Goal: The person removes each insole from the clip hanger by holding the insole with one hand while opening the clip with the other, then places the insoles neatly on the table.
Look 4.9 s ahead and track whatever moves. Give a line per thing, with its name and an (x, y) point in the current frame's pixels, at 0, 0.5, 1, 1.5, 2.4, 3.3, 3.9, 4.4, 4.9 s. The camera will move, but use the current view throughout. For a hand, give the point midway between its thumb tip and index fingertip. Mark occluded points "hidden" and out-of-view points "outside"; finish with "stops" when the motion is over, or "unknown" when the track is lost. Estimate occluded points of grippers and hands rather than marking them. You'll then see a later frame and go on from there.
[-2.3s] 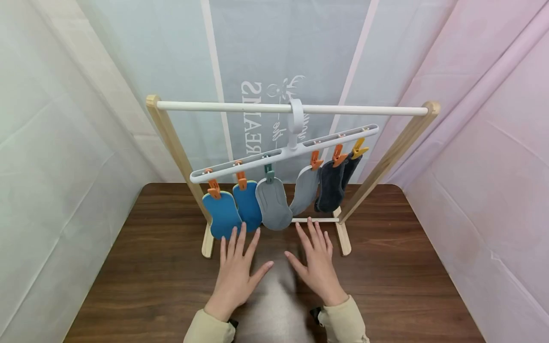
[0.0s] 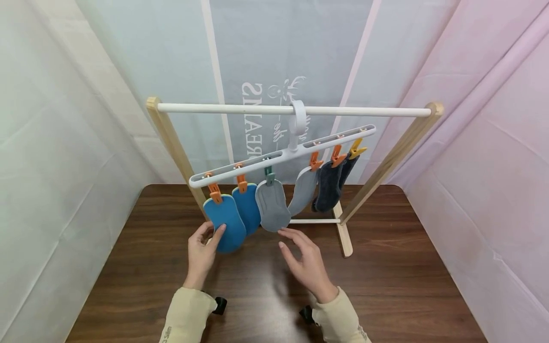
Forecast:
blue insole: (226, 223) (227, 225) (227, 227) (227, 228) (223, 231) (226, 231) (227, 232) (228, 234) (227, 242)
left hand: (225, 226) (225, 227) (225, 228) (225, 229) (225, 231) (225, 232) (225, 233) (227, 236) (226, 245)
right hand: (282, 240) (271, 227) (261, 216) (243, 209) (223, 197) (213, 190) (214, 190) (215, 188) (213, 186)

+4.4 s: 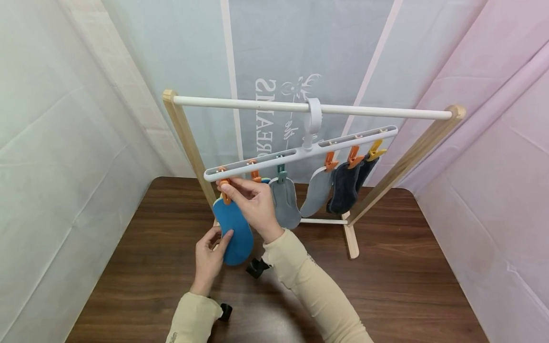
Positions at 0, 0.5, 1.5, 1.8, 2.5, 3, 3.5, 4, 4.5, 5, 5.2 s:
blue insole: (235, 231) (234, 238) (237, 262) (237, 268) (239, 276) (240, 282) stops
left hand: (233, 232) (233, 241) (235, 256) (236, 261) (239, 267) (239, 272) (236, 270) (236, 273) (238, 262) (247, 234) (250, 228)
right hand: (225, 184) (223, 181) (224, 178) (226, 176) (228, 181) (230, 183) (235, 186) (237, 195) (258, 195) (275, 192) (275, 193)

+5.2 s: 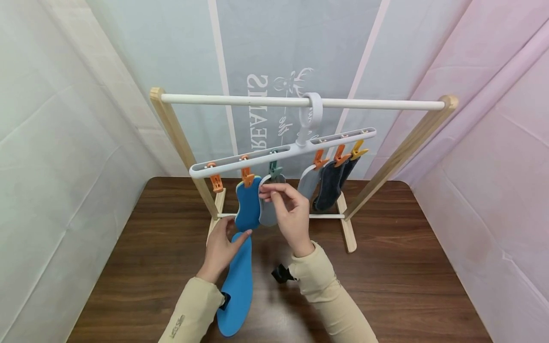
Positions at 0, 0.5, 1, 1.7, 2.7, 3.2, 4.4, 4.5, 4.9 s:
blue insole: (248, 204) (250, 204) (248, 207) (245, 212) (245, 213) (244, 213) (243, 227) (243, 229) (241, 235)
left hand: (247, 226) (251, 224) (244, 225) (237, 225) (238, 225) (238, 227) (238, 246) (237, 248) (234, 254)
right hand: (270, 190) (271, 190) (270, 187) (268, 181) (250, 167) (245, 165) stops

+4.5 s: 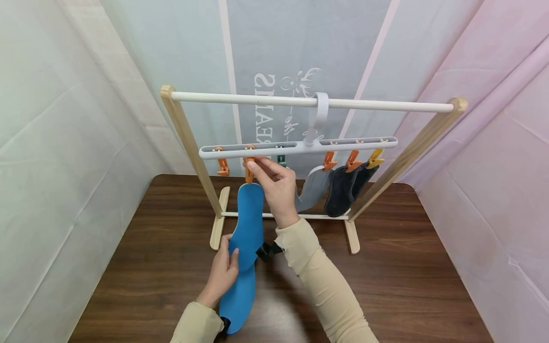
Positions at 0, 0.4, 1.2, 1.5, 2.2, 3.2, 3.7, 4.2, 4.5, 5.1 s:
blue insole: (248, 227) (246, 233) (241, 251) (241, 257) (241, 265) (242, 271) stops
left hand: (241, 246) (238, 252) (234, 270) (234, 274) (234, 281) (232, 287) (235, 286) (232, 282) (234, 282) (238, 278)
right hand: (254, 160) (252, 159) (250, 159) (252, 161) (254, 167) (258, 175) (261, 176) (268, 176) (272, 176) (288, 175)

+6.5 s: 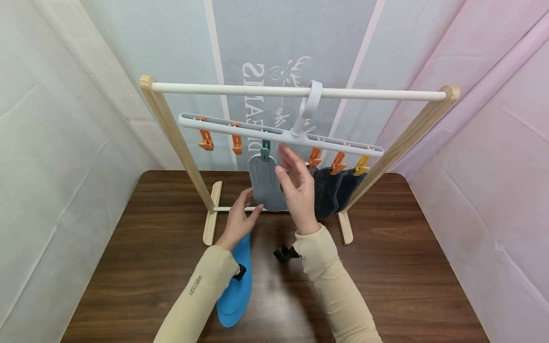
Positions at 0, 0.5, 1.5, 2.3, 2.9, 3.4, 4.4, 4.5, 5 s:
gray insole: (267, 185) (266, 188) (265, 196) (267, 201) (268, 212) (266, 219) (266, 233) (268, 236) (267, 245)
left hand: (262, 197) (263, 201) (265, 209) (264, 216) (264, 228) (262, 236) (261, 249) (262, 252) (263, 260)
right hand: (284, 157) (275, 152) (268, 149) (271, 147) (272, 145) (271, 145) (267, 148) stops

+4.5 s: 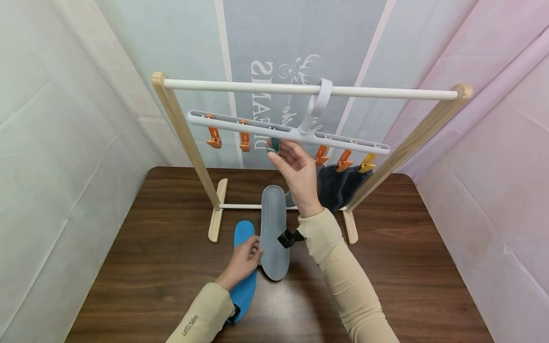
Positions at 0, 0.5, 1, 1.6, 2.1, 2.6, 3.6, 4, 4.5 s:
gray insole: (274, 233) (274, 243) (275, 252) (278, 261) (279, 264) stops
left hand: (267, 249) (268, 257) (268, 265) (272, 274) (272, 273) (272, 271) (272, 268) (279, 261) (282, 238)
right hand: (275, 146) (276, 149) (281, 157) (287, 169) (296, 175) (305, 175) (319, 173) (324, 172) (328, 175)

